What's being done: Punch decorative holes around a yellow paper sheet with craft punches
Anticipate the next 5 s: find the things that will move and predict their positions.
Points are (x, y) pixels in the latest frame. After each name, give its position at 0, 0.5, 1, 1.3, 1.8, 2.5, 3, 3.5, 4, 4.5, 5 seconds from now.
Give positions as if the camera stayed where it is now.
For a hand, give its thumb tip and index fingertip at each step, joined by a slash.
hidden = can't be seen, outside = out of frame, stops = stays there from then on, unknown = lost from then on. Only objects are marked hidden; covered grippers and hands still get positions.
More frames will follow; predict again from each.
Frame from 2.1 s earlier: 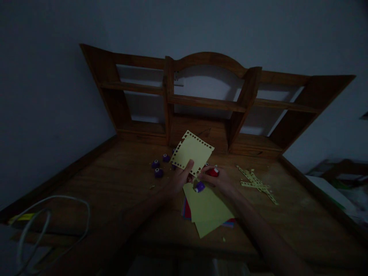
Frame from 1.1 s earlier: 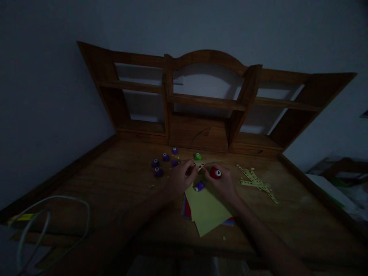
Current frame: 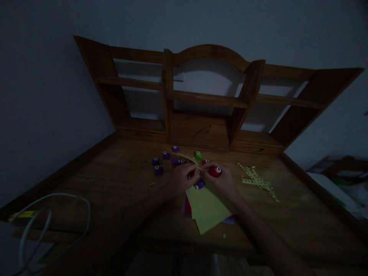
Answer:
yellow paper sheet with punched border: (190, 159) (190, 160) (192, 161) (193, 163) (192, 154) (204, 150) (198, 150) (194, 151) (200, 157) (205, 151) (197, 145)
red craft punch: (214, 171) (217, 170) (222, 167) (227, 164) (212, 176) (227, 163) (226, 163) (219, 167) (223, 164) stops
left hand: (198, 171)/(196, 177) (199, 170)/(198, 176) (197, 167)/(198, 174) (197, 168)/(199, 173) (196, 166)/(199, 169) (192, 157)/(184, 145) (191, 157)/(191, 159) (184, 151)/(184, 157) (181, 151)/(189, 157) (199, 163)/(199, 164) (192, 158)/(191, 159)
right hand: (203, 170)/(202, 169) (204, 169)/(204, 168) (210, 164)/(210, 164) (216, 160)/(216, 159) (205, 174)/(202, 158) (216, 158)/(221, 166) (214, 158)/(215, 157) (207, 164)/(208, 165) (213, 161)/(215, 164) (216, 159)/(220, 166) (216, 158)/(216, 163)

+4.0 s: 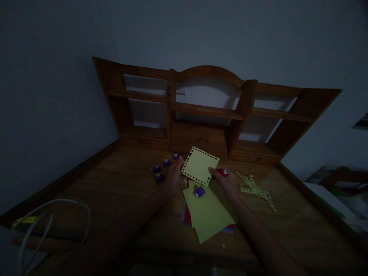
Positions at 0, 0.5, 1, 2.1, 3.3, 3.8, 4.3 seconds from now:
yellow paper sheet with punched border: (200, 166) (205, 159) (197, 154) (198, 169) (200, 161) (206, 186) (195, 152)
red craft punch: (222, 172) (225, 171) (223, 171) (216, 171) hidden hidden (214, 182)
left hand: (182, 159)/(189, 165) (199, 171)/(199, 172) (193, 166)/(191, 167) (192, 171)/(189, 169) (195, 177)/(200, 175) (196, 195)/(202, 193) (192, 166)/(195, 165)

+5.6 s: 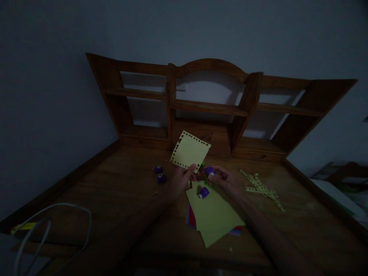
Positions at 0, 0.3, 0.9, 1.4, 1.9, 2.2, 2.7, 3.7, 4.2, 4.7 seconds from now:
yellow paper sheet with punched border: (190, 152) (192, 152) (196, 154) (197, 155) (204, 163) stops
left hand: (196, 165)/(198, 175) (196, 166)/(199, 176) (198, 169)/(198, 178) (199, 170)/(199, 177) (200, 172)/(199, 180) (200, 173)/(200, 181) (200, 173)/(199, 182) (200, 173)/(197, 183) stops
right hand: (210, 177)/(207, 170) (211, 176)/(209, 172) (210, 174)/(206, 173) (208, 175)/(205, 173) (206, 177)/(205, 178) (207, 177)/(206, 180) (207, 176)/(209, 182) (207, 177)/(207, 181) (207, 176)/(211, 184) (207, 177)/(212, 183)

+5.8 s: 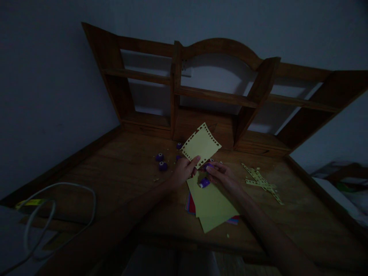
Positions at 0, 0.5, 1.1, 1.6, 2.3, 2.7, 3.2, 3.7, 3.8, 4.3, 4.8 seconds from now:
yellow paper sheet with punched border: (201, 146) (205, 148) (203, 148) (202, 151) (205, 153) (205, 153) (206, 155) (206, 156) (206, 156) (205, 155) (202, 153)
left hand: (200, 157)/(196, 172) (201, 159)/(198, 170) (204, 163)/(202, 167) (202, 162)/(202, 165) (205, 166)/(205, 163) (205, 167)/(205, 163) (205, 168)/(205, 167) (205, 169)/(205, 167) (205, 169)/(205, 168) (206, 166)/(208, 168) (214, 175)/(213, 166)
right hand: (208, 168)/(207, 168) (212, 163)/(210, 166) (210, 166)/(209, 165) (213, 164)/(210, 167) (211, 165)/(211, 170) (213, 164)/(214, 173) (211, 166)/(212, 174) (211, 166)/(214, 176) (211, 166)/(214, 176) (211, 166)/(213, 173) (208, 170)/(213, 176)

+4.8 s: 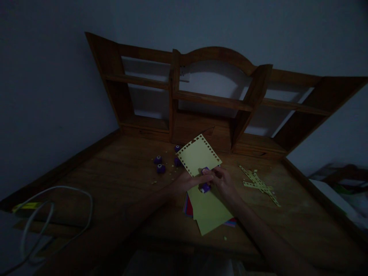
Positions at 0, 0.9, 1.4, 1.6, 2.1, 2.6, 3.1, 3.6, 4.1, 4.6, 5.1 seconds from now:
yellow paper sheet with punched border: (199, 156) (203, 152) (195, 144) (196, 146) (189, 143) (184, 139) (172, 137) (176, 138) stops
purple craft punch: (206, 172) (208, 168) (207, 167) (209, 168) (217, 167) (213, 174) (211, 179) stops
left hand: (210, 177)/(210, 168) (203, 163)/(202, 173) (196, 156)/(200, 163) (197, 157)/(200, 163) (194, 157)/(194, 160) (188, 152)/(189, 159) (182, 149)/(185, 156) (185, 152)/(188, 157) (186, 153)/(189, 157) (186, 155)/(189, 156) (182, 153)/(189, 157)
right hand: (205, 172)/(210, 178) (211, 165)/(209, 173) (210, 166)/(207, 168) (212, 165)/(208, 166) (219, 162)/(217, 163) (214, 169)/(209, 163) (212, 173)/(205, 166) (214, 167)/(208, 166) stops

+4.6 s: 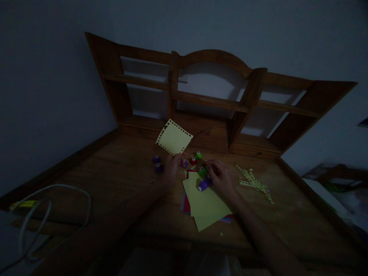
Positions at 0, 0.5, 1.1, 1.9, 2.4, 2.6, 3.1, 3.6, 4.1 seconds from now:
yellow paper sheet with punched border: (174, 138) (177, 138) (170, 137) (175, 136) (167, 135) (170, 135) (178, 136) (193, 146) (195, 148)
purple craft punch: (185, 163) (185, 163) (185, 163) (185, 163) (185, 163) (186, 162) (190, 157) (221, 162) (209, 167)
left hand: (184, 154)/(187, 156) (181, 153)/(187, 156) (175, 149)/(184, 152) (176, 149)/(185, 153) (169, 148)/(179, 152) unknown
right hand: (210, 167)/(205, 165) (210, 167)/(205, 166) (210, 167)/(205, 166) (210, 167)/(206, 166) (186, 165)/(186, 162) (182, 165)/(181, 162) (189, 161)/(189, 155) (215, 165)/(217, 158) (211, 168)/(209, 164)

